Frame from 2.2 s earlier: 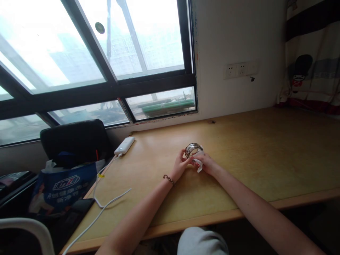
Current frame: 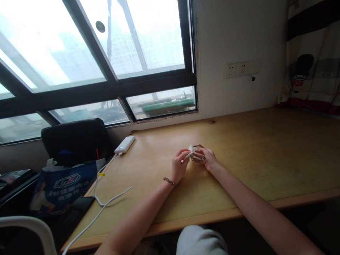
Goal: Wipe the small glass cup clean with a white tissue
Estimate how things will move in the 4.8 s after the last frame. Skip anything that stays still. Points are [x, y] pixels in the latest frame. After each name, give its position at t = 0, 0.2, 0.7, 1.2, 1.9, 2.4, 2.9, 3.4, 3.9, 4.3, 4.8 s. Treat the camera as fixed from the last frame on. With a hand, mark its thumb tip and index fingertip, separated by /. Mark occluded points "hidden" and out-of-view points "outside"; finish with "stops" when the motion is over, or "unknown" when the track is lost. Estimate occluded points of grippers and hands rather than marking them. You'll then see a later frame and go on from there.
small glass cup: [199, 154] [199, 155] [197, 155] [197, 155] [199, 156] [198, 153] [191, 154] [188, 154] [196, 158] [200, 149] [200, 149]
white tissue: [191, 152] [193, 150] [189, 151] [189, 149] [191, 151] [185, 142] [187, 151] [179, 150] [189, 146] [184, 147] [184, 150]
left hand: [190, 157]/[193, 153] [192, 159]/[195, 154] [199, 165]/[197, 159] [200, 164]/[196, 159] [197, 162]/[196, 166] [194, 162]/[194, 149] [197, 164]/[188, 148] [194, 160]/[187, 147] [198, 166]/[199, 152] [193, 159]/[194, 147] [196, 163]/[192, 147]
right hand: [199, 149]/[201, 149] [198, 148]/[201, 150] [196, 148]/[198, 150] [198, 148]/[197, 149] [199, 148]/[197, 150] [202, 147]/[199, 149] [196, 148]/[191, 152] [195, 151]/[193, 155] [199, 150]/[199, 153] [207, 145]/[205, 146] [207, 146]/[204, 146]

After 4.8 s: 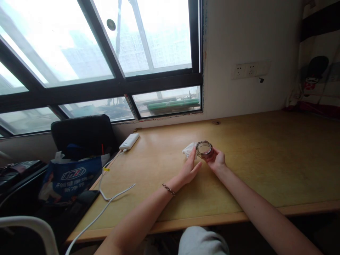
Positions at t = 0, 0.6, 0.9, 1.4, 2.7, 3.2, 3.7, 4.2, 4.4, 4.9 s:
small glass cup: [205, 149] [204, 150] [209, 147] [208, 148] [207, 151] [204, 154] [205, 148] [207, 149] [203, 148] [229, 132]
white tissue: [189, 149] [188, 146] [194, 149] [199, 149] [197, 149] [193, 147] [189, 149] [196, 148] [187, 147] [194, 155]
left hand: [201, 163]/[197, 147] [200, 162]/[198, 147] [208, 172]/[206, 153] [211, 177]/[209, 155] [210, 174]/[207, 154] [206, 170]/[204, 151] [204, 165]/[200, 149] [210, 172]/[207, 153] [202, 164]/[199, 149] [196, 162]/[202, 156]
right hand: [211, 147]/[209, 147] [210, 148]/[209, 146] [215, 147]/[214, 144] [214, 148]/[213, 147] [210, 149]/[209, 148] [206, 150]/[205, 149] [212, 147]/[211, 145] [211, 148]/[210, 147] [210, 144]/[208, 147] [224, 138]/[226, 138]

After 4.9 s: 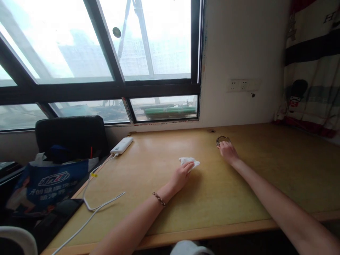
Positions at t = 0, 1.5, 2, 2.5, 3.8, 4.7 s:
small glass cup: [223, 142] [235, 141] stops
white tissue: [189, 163] [183, 160] [183, 155] [189, 157] stops
left hand: [190, 170]/[197, 164] [177, 156]/[181, 154] [176, 157]/[179, 155] [178, 157]/[184, 159] [186, 167]/[187, 162] [187, 166]/[187, 160]

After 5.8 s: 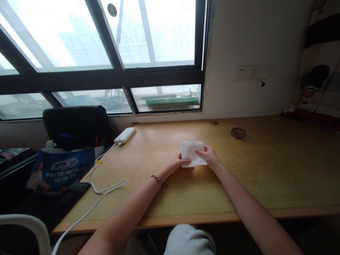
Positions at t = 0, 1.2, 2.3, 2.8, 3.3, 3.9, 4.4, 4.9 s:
white tissue: [193, 154] [192, 154] [200, 149] [194, 156] [190, 150] [192, 152] [193, 154] [195, 148]
left hand: [191, 162]/[193, 156] [183, 154]/[186, 151] [188, 158]/[191, 159] [193, 161]/[194, 147] [192, 159]/[197, 156] [193, 160]/[197, 160] [193, 160]/[197, 162] [190, 157]/[194, 158]
right hand: [197, 151]/[197, 146] [203, 151]/[199, 149] [205, 144]/[207, 140] [198, 149]/[198, 143] [204, 142]/[199, 140] [194, 152]/[187, 151] [200, 145]/[194, 142] [207, 140]/[201, 138]

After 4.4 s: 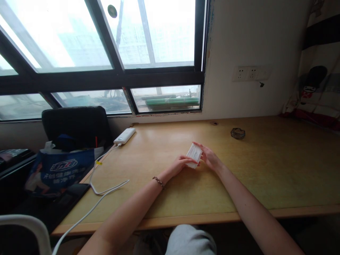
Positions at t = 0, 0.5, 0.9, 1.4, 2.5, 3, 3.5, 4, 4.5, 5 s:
white tissue: [194, 154] [196, 149] [196, 146] [200, 150] [246, 155] [246, 156] [249, 157] stops
left hand: [193, 160]/[198, 162] [190, 157]/[194, 158] [185, 152]/[188, 153] [188, 155]/[192, 156] [196, 164]/[199, 159] [197, 165]/[199, 158] [184, 149]/[186, 145] [190, 152]/[193, 149] stops
right hand: [201, 145]/[194, 143] [207, 141]/[201, 139] [207, 143]/[204, 139] [209, 149]/[208, 141] [243, 157]/[242, 158] [242, 155]/[240, 156] [181, 150]/[179, 142] [187, 152]/[183, 148] stops

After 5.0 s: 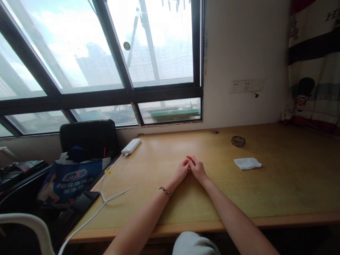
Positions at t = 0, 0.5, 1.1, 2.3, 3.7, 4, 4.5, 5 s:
white tissue: [248, 164] [248, 164] [248, 164] [248, 164] [248, 164] [248, 164] [207, 156] [203, 161]
left hand: [193, 161]/[195, 157] [194, 161]/[195, 158] [194, 162]/[195, 157] [193, 161]/[195, 158] [188, 158]/[188, 162] [189, 159]/[186, 170] [193, 159]/[191, 169] [240, 146]/[239, 150]
right hand: [189, 159]/[186, 156] [189, 159]/[186, 157] [189, 160]/[186, 157] [189, 160]/[186, 157] [197, 157]/[198, 152] [223, 151]/[236, 147] [198, 161]/[197, 159] [192, 165]/[193, 165]

